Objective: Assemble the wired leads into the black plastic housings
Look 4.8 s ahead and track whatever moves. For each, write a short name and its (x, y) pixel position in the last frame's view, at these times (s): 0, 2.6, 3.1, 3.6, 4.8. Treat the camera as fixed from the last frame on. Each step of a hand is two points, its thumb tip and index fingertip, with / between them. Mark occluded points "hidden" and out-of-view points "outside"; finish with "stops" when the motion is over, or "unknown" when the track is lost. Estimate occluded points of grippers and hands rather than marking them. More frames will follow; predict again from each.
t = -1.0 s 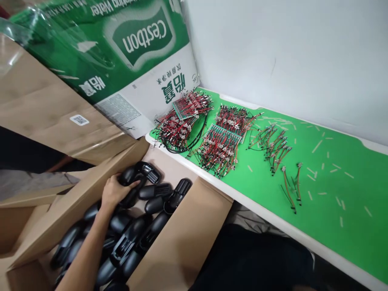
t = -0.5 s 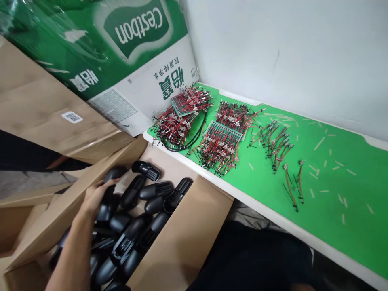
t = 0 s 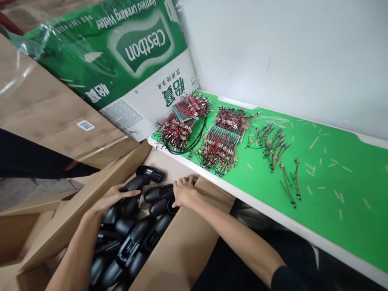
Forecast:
left hand: (139, 189)/(137, 185) outside (138, 207)/(138, 205) (140, 253)/(141, 224) unknown
right hand: (175, 208)/(175, 184) outside (170, 229)/(159, 213) (149, 254)/(155, 215) unknown

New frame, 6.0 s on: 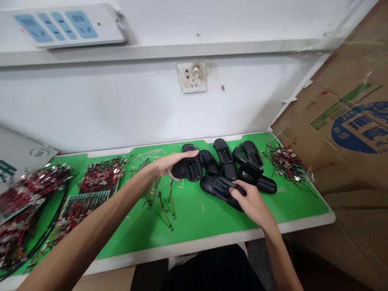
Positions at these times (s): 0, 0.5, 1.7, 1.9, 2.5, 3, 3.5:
black plastic housing: (232, 192) (241, 182) (206, 210) (208, 202) (210, 204) stops
black plastic housing: (185, 169) (192, 161) stops
red and black wired lead: (172, 198) (172, 198) (172, 178) (191, 200) (181, 208) (181, 207) (180, 216)
left hand: (197, 152)/(196, 164) (201, 139)/(194, 153) (177, 179)/(181, 175) (190, 204)/(201, 198) (207, 213)/(214, 209) (206, 210)/(215, 206) (207, 208)/(214, 205)
right hand: (231, 189)/(227, 189) (241, 186)/(242, 187) (211, 219)/(217, 201) (212, 209)/(219, 194) (220, 209)/(217, 194) stops

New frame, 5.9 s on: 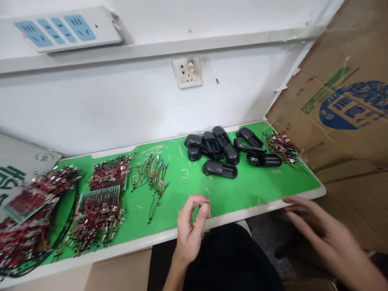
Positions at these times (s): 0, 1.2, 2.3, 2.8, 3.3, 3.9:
black plastic housing: (220, 169) (216, 187) (214, 184) stops
red and black wired lead: (155, 205) (168, 190) (207, 188) (206, 191) (209, 189) (209, 188)
left hand: (206, 206)/(207, 205) (173, 191)/(177, 187) (211, 189)/(217, 187) stops

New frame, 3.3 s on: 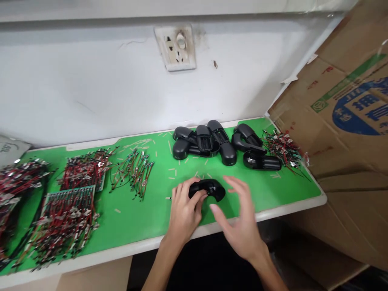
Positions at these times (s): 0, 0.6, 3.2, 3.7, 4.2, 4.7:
black plastic housing: (263, 162) (263, 162) (263, 162) (249, 172) (224, 187) (194, 188)
red and black wired lead: hidden hidden (145, 172) (134, 170) (188, 195) (187, 193)
left hand: (202, 196)/(207, 193) (202, 195)/(207, 192) (149, 166)/(145, 166) (137, 168)/(135, 168) (191, 198)/(198, 195) (195, 197)/(203, 192)
right hand: (212, 205)/(220, 180) (213, 196)/(213, 181) unknown

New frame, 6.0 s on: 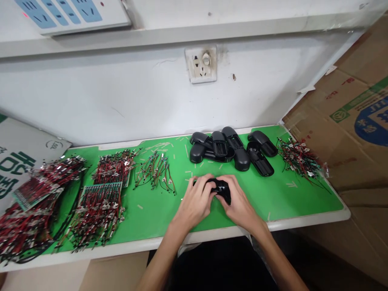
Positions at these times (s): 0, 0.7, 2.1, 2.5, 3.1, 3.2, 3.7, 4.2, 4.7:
black plastic housing: (198, 152) (198, 152) (179, 175) (217, 197) (222, 197) (220, 193) (218, 186) (216, 185) (219, 186)
red and black wired lead: (170, 178) (170, 178) (170, 178) (170, 178) (169, 175) (169, 174) (170, 172) (187, 194) (188, 188)
left hand: (209, 194)/(215, 188) (212, 194)/(217, 180) (178, 178)/(174, 170) (226, 178)/(221, 169) (171, 169)/(169, 171) (171, 170)/(170, 171) (171, 173)/(174, 170) (208, 198)/(219, 192) (211, 192)/(219, 189)

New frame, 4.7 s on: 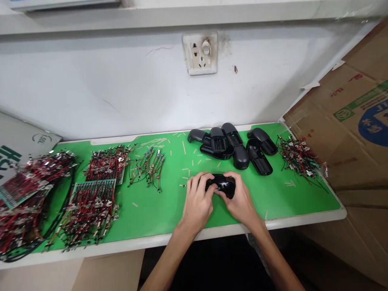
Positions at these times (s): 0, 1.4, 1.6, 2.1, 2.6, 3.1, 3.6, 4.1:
left hand: (208, 191)/(217, 187) (214, 190)/(220, 176) (214, 190)/(220, 176) (214, 188)/(222, 176) (216, 189)/(222, 175) stops

